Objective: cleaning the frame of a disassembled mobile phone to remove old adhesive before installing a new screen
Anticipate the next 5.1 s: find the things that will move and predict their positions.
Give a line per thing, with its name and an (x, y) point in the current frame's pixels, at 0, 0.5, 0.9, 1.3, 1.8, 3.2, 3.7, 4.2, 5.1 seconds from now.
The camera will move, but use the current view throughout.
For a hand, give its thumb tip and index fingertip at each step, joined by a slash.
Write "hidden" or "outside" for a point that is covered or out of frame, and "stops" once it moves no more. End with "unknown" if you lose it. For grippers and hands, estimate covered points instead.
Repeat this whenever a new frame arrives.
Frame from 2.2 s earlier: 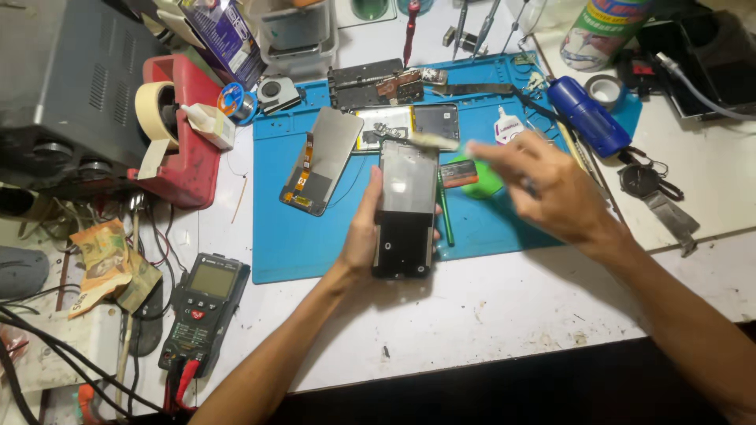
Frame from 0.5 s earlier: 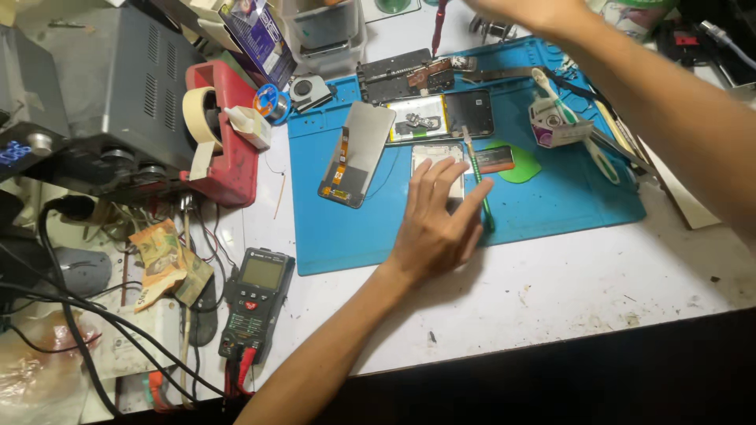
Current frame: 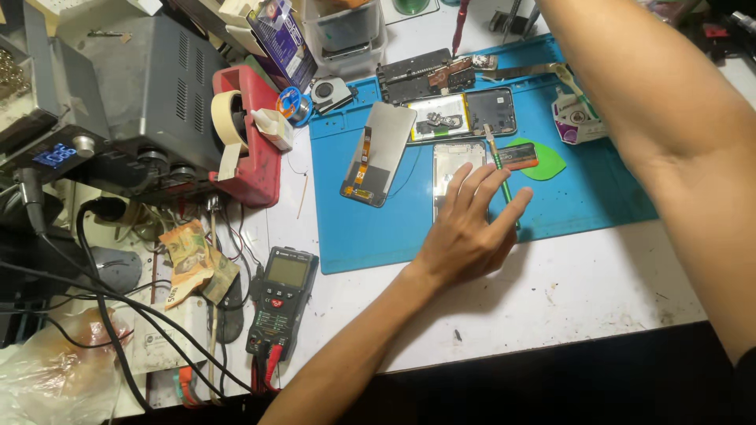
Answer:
clear plastic bottle with blue cap: hidden outside (491, 179) (478, 147) (459, 132) (440, 129) (499, 64) (492, 86) (469, 112)
crumpled white tissue: hidden hidden hidden hidden outside (545, 175) (562, 167) stops
left hand: (510, 219)/(526, 194) (493, 191)/(499, 161) (471, 179)/(426, 154) (444, 152)/(440, 121) (428, 144)/(423, 103) (419, 133)/(458, 96) (467, 77)/(525, 47) (449, 88)/(500, 61) (423, 127)/(476, 71)

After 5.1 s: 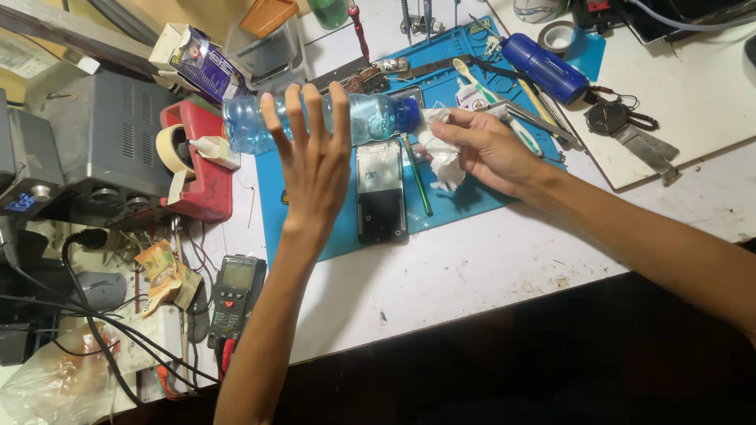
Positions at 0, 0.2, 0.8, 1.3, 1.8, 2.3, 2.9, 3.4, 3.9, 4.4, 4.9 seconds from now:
black and silver phone frame: (382, 191) (382, 191) (382, 191) (382, 191) (382, 191) (385, 190) (360, 179) (370, 186) (372, 188) (370, 189) (381, 195)
clear plastic bottle with blue cap: (319, 120) (318, 114) outside (349, 26) (362, 49) stops
crumpled white tissue: (442, 149) (443, 143) (448, 130) (446, 134) (447, 131) (450, 133) (430, 120) (418, 149) (429, 184) (412, 204) (403, 178)
left hand: (314, 133)/(334, 82) (324, 133)/(324, 74) outside outside (346, 85)/(327, 60) (395, 181)/(356, 158) (326, 134)/(385, 149) (331, 140)/(395, 156) (337, 142)/(395, 159) (339, 140)/(390, 157) (347, 164)/(368, 139)
right hand: (436, 127)/(421, 117) (439, 122)/(423, 111) (445, 113)/(433, 102) (440, 116)/(428, 110) (442, 114)/(429, 105) (442, 117)/(430, 101) (425, 127)/(408, 110) (432, 146)/(406, 139) (432, 187)/(409, 173) (422, 201)/(399, 197) (411, 175)/(392, 174)

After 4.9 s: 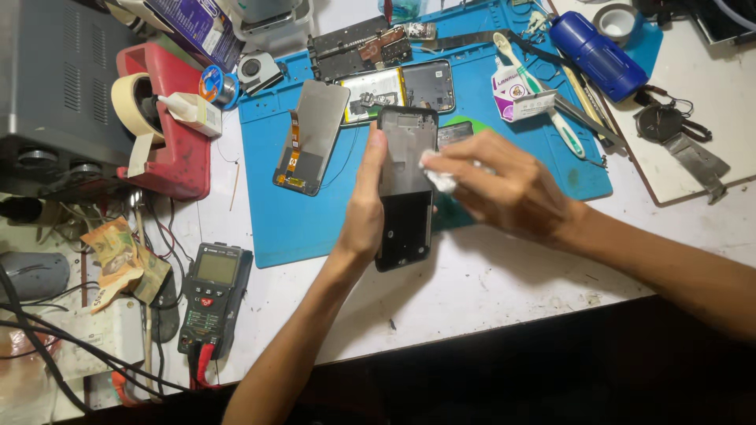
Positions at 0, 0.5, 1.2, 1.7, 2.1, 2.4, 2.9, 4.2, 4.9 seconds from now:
black and silver phone frame: (406, 189) (405, 187) (416, 189) (387, 174) (385, 175) (380, 174) (375, 171) (339, 167) (331, 167)
crumpled white tissue: (441, 174) (437, 192) (447, 176) (476, 166) (445, 199) (444, 210) (436, 222) (429, 226) (441, 216)
left hand: (379, 150)/(400, 120) (373, 152)/(379, 120) (387, 158)/(426, 130) (340, 133)/(414, 134) (341, 129)/(390, 116) (337, 126)/(396, 122) (342, 135)/(397, 122) (284, 151)/(369, 131) (261, 149)/(361, 128)
right hand: (450, 171)/(429, 167) (445, 188)/(429, 178) (446, 174)/(436, 165) (469, 162)/(454, 156) (445, 195)/(428, 195) (446, 207)/(434, 206) (434, 224)/(422, 220) (425, 223)/(413, 218) (447, 206)/(423, 202)

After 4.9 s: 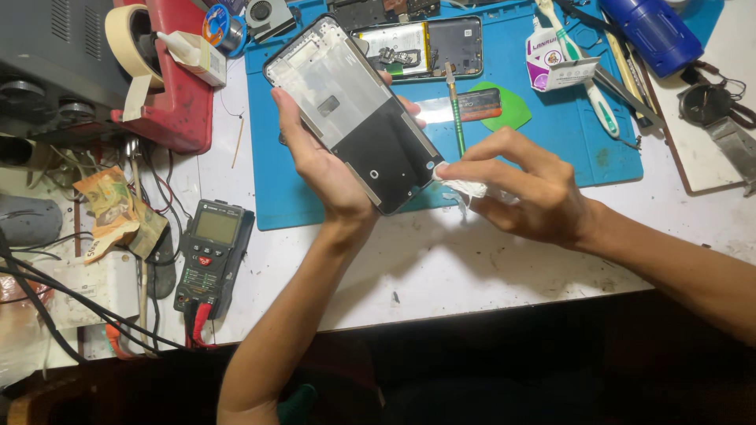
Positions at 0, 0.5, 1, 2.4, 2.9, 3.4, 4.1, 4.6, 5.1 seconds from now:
black and silver phone frame: (356, 117) (367, 122) (365, 121) (446, 168) (435, 151) (435, 152) (425, 147) stops
crumpled white tissue: (464, 187) (437, 218) (439, 213) (528, 112) (516, 100) (506, 104) (486, 141) (462, 179) (462, 170)
left hand: (275, 93)/(388, 79) (300, 109)/(397, 93) (302, 117)/(391, 95) (442, 92)/(494, 128) (418, 77)/(488, 109) (416, 79)/(481, 114) (402, 74)/(465, 125) (402, 77)/(455, 115) (402, 87)/(419, 79)
right hand: (470, 176)/(446, 169) (442, 210)/(423, 200) (444, 209)/(424, 201) (510, 102)/(499, 102) (540, 91)/(508, 84) (518, 98)/(493, 94) (495, 134)/(476, 136) (472, 169)/(456, 172) (472, 166)/(453, 163)

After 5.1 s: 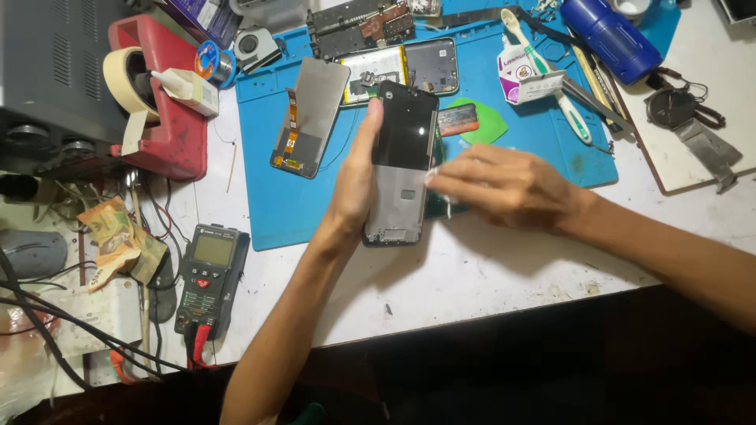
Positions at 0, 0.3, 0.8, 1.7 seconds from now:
black and silver phone frame: (400, 165) (406, 164) (385, 152) (376, 151)
crumpled white tissue: (442, 185) (444, 181) (452, 169) (433, 188)
left hand: (377, 113)/(396, 101) (380, 116)/(394, 102) (346, 94)/(421, 117) (341, 104)/(413, 128)
right hand: (451, 180)/(433, 179) (453, 169)/(438, 167) (456, 161)/(440, 165) (443, 191)/(426, 187)

